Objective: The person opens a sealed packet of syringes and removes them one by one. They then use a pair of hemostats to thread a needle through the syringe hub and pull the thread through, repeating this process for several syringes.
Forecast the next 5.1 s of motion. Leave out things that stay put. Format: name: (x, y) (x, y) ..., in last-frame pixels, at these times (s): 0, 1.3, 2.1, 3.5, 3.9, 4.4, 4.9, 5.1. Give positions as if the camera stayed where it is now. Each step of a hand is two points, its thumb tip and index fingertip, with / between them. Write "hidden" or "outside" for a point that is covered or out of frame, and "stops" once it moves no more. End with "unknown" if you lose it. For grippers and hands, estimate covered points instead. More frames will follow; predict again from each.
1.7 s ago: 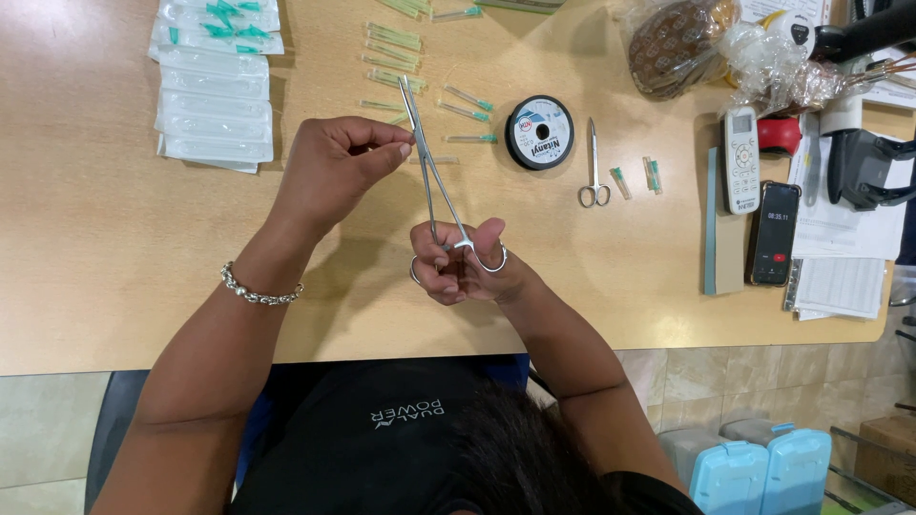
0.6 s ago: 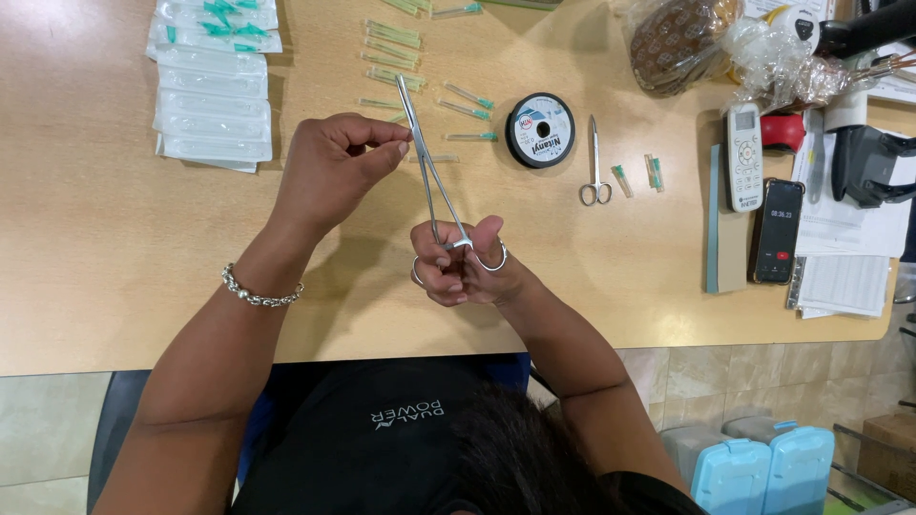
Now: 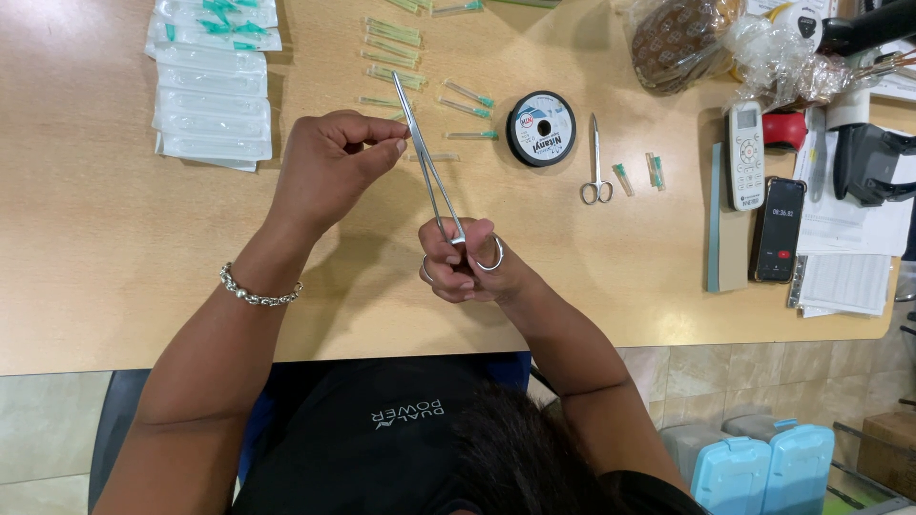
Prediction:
steel hemostat forceps: (429, 169) (448, 196) (441, 194) (436, 198) (441, 200) (440, 198) (447, 200) (447, 200)
left hand: (399, 150)/(407, 131) (391, 135)/(394, 121) (389, 141)/(390, 124) (386, 147)/(388, 128) (388, 153)/(390, 130) (385, 153)/(387, 130) (383, 152)/(386, 129) (368, 128)/(372, 105)
right hand: (494, 218)/(451, 259) (466, 286)/(480, 263) (447, 274)/(469, 264) (442, 274)/(472, 260) (446, 285)/(474, 264) (443, 278)/(474, 264) (444, 288)/(470, 255) (453, 280)/(489, 241)

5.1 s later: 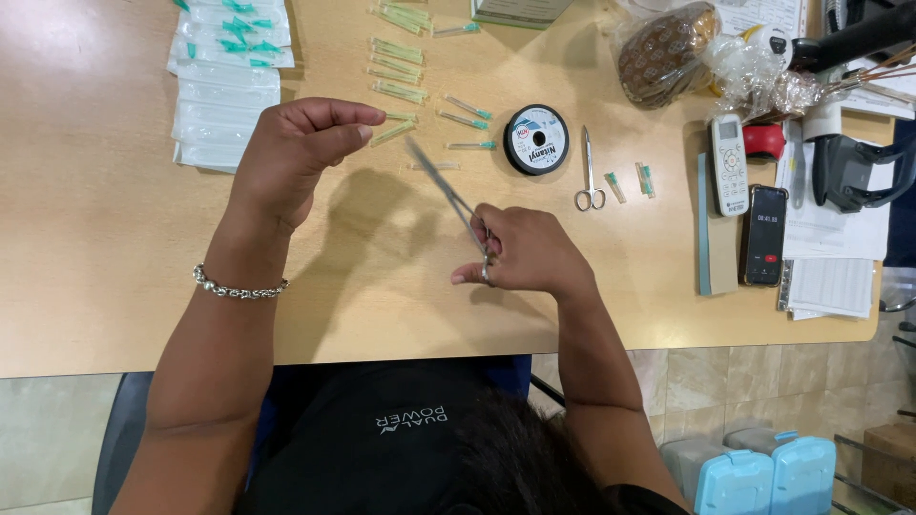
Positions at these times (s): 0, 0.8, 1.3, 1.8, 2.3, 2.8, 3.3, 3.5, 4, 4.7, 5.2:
steel hemostat forceps: (451, 196) (452, 257) stops
needle with yellow hub: (391, 116) (438, 170) (447, 177) (445, 177) (430, 176) hidden hidden hidden hidden (444, 176) (447, 178)
left hand: (374, 135)/(379, 114) (429, 177)/(433, 171) (435, 191)/(441, 185) (436, 195)/(441, 186) (424, 163)/(427, 152) (419, 153)/(424, 138) (358, 113)/(364, 113) (408, 157)/(400, 178) (323, 101)/(326, 97) (438, 184)/(441, 163) (427, 174)/(429, 164)
right hand: (454, 282)/(487, 245) (450, 174)/(449, 158) (453, 166)/(447, 173) (455, 168)/(447, 175) (431, 188)/(435, 185) (427, 208)/(425, 208) (479, 216)/(471, 216) (556, 188)/(544, 189) (616, 135)/(622, 144) (442, 190)/(448, 171) (550, 262)/(522, 269)

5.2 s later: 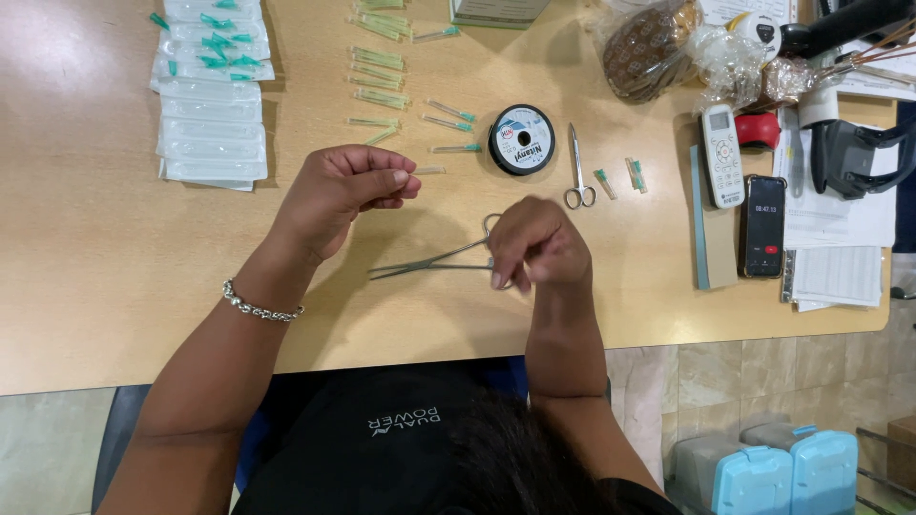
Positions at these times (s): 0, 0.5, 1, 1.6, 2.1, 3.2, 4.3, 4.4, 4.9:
needle with yellow hub: (427, 182) (430, 183) (424, 171) (411, 163) (413, 157) (430, 189) (425, 174) stops
left hand: (406, 179)/(409, 169) (423, 203)/(429, 195) (415, 186)/(420, 166) (414, 183)/(418, 151) (414, 186)/(421, 156) (427, 211)/(435, 184) (427, 195)/(435, 173) (426, 194)/(434, 170) (426, 187)/(431, 167)
right hand: (530, 262)/(505, 270) (433, 185)/(429, 180) (428, 194)/(426, 195) (426, 195)/(426, 199) (429, 193)/(429, 195) (449, 175)/(447, 175) (443, 175)/(442, 177) stops

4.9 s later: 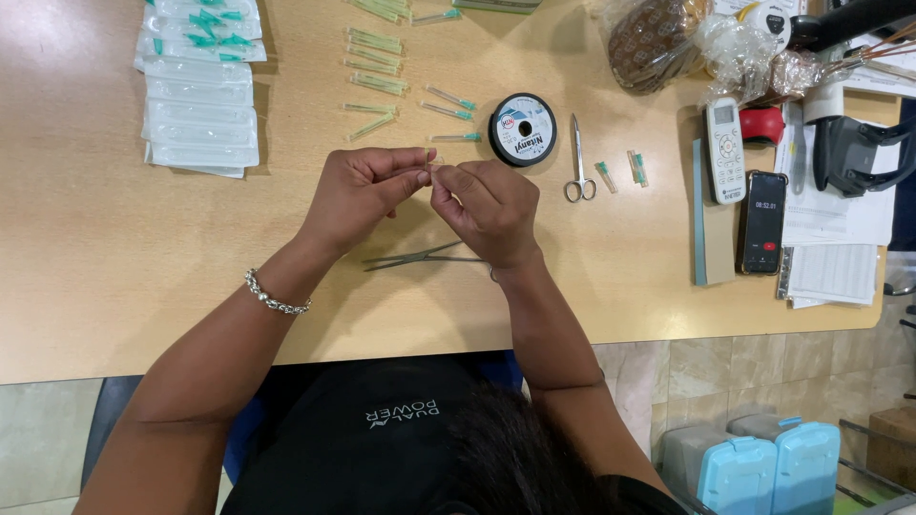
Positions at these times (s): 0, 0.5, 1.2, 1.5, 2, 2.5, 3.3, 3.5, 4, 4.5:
needle with yellow hub: (426, 159) (419, 152) (431, 204) (420, 174) (423, 153) (437, 160) (425, 189) (426, 211) (415, 223) (429, 195)
left hand: (425, 180)/(431, 159) (422, 171)/(425, 147) (426, 218)/(435, 196) (418, 200)/(428, 175) (424, 177)/(429, 156) (426, 178)/(427, 181) (431, 217)/(420, 171) (428, 239)/(423, 182) (413, 235)/(418, 183) (417, 199)/(411, 144)
right hand: (444, 168)/(440, 176) (449, 172)/(444, 182) (485, 161)/(481, 167) (467, 168)/(462, 174) (447, 175)/(442, 184) (438, 177)/(441, 182) (438, 209)/(424, 148) (431, 220)/(416, 160) (418, 231)/(420, 224) (435, 191)/(435, 196)

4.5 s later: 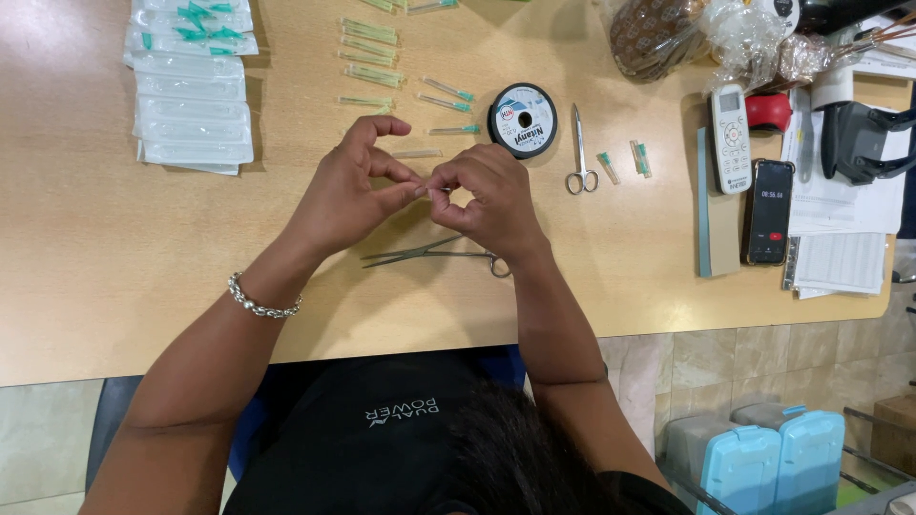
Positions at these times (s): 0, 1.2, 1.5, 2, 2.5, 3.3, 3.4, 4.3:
needle with yellow hub: (426, 187) (404, 168) (414, 177) (408, 185) (424, 178) (450, 166) (450, 166) (442, 158)
clear needle cap: (415, 153) (415, 153) (415, 153) (415, 153) (423, 151) (436, 157) stops
left hand: (415, 191)/(408, 136) (413, 179)/(395, 133) (406, 186)/(391, 134) (404, 195)/(389, 142) (422, 169)/(416, 136) (416, 155)/(433, 154) (417, 155)/(434, 155) (409, 156)/(433, 153)
right hand: (433, 183)/(433, 188) (417, 195)/(402, 165) (420, 187)/(409, 169) (415, 184)/(411, 183) (477, 149)/(481, 153) (462, 163)/(466, 169) (462, 163)/(465, 169) (445, 170)/(450, 153)

